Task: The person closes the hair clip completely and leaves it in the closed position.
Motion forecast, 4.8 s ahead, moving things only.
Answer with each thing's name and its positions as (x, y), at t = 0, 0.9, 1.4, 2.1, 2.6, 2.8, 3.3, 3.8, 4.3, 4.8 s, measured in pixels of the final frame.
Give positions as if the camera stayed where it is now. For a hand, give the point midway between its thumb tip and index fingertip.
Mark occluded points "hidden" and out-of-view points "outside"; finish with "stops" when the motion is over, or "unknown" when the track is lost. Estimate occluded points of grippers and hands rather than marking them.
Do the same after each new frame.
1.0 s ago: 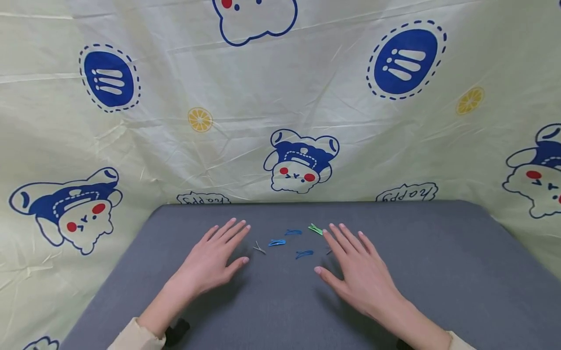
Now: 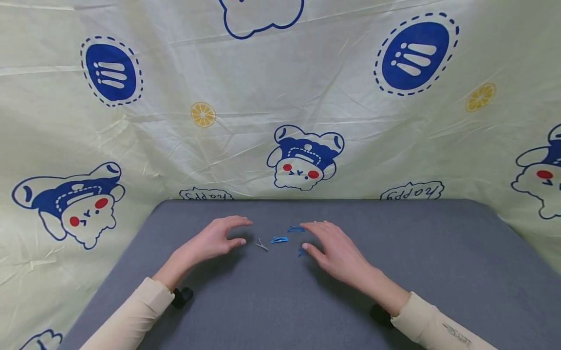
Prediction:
white snap hair clip: (261, 245) (261, 245) (261, 245) (262, 246) (262, 245) (261, 246) (262, 246) (263, 242) (267, 237) (275, 236)
left hand: (259, 232) (259, 235) (257, 239) (258, 240) (257, 240) (257, 239) (257, 239) (258, 237) (262, 236) (269, 238)
right hand: (311, 235) (286, 239) (277, 245) (274, 246) (272, 245) (272, 245) (273, 244) (274, 241) (279, 237) (288, 237)

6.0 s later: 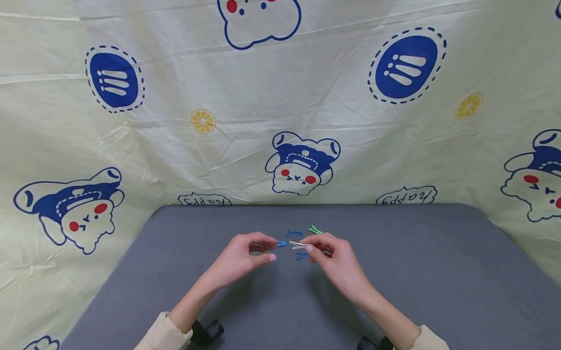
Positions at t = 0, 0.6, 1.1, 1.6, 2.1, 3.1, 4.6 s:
white snap hair clip: (299, 245) (306, 259) (310, 264) (305, 270) (300, 276) (300, 275) (299, 271)
left hand: (288, 249) (295, 261) (296, 265) (306, 269) (310, 277) (306, 274) (304, 272)
right hand: (312, 245) (321, 259) (323, 262) (319, 267) stops

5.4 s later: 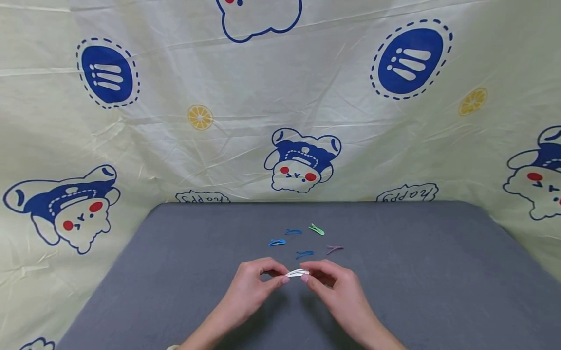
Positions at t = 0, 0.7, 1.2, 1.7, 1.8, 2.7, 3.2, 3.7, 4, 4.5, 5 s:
white snap hair clip: (297, 273) (284, 276) (276, 278) (273, 278) (274, 280) stops
left hand: (300, 275) (287, 276) (280, 280) (277, 278) (277, 279) (276, 281) (273, 267) (270, 248) (272, 244) stops
right hand: (310, 270) (298, 279) (291, 279) (289, 280) (289, 281) (290, 282) (292, 272) (295, 248) (295, 240) (292, 237) (289, 238)

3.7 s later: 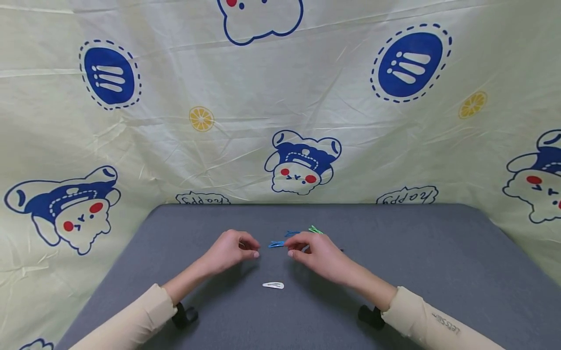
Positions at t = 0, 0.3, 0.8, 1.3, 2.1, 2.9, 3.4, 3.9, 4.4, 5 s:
light blue snap hair clip: (278, 244) (278, 244) (278, 244) (277, 243) (276, 247) (278, 242) (284, 238) (291, 238) (299, 239) (309, 253)
left hand: (270, 250) (272, 245) (273, 241) (273, 243) (273, 243) (273, 244) (275, 242) (287, 239) (292, 241) (298, 254)
right hand: (295, 250) (295, 242) (292, 239) (289, 239) (289, 245) (292, 242) (298, 239) (305, 238) (315, 241) (325, 253)

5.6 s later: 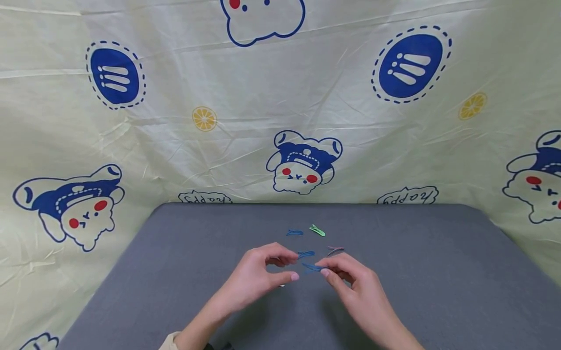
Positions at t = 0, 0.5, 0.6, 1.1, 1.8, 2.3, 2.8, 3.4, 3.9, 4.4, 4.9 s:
light blue snap hair clip: (313, 267) (311, 274) (311, 275) (311, 277) (312, 273) (312, 272) (312, 275) (309, 276) (309, 278) (306, 278) (304, 278)
left hand: (309, 265) (317, 276) (317, 276) (315, 276) (317, 274) (316, 275) (314, 274) (315, 278) (313, 278) (308, 278) (306, 279)
right hand: (328, 266) (325, 271) (324, 272) (325, 276) (327, 272) (327, 270) (324, 269) (324, 272) (321, 276) (318, 279) (317, 278)

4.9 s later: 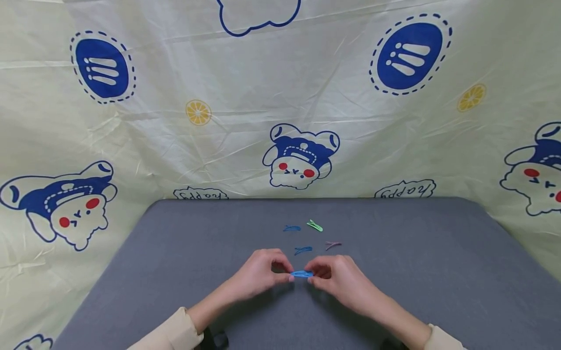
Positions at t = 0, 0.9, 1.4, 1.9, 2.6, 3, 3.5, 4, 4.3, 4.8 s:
left hand: (304, 275) (303, 278) (304, 279) (303, 280) (301, 267) (299, 254) (298, 247) stops
right hand: (315, 275) (316, 277) (316, 278) (317, 280) (319, 273) (322, 256) (321, 246) (317, 245) stops

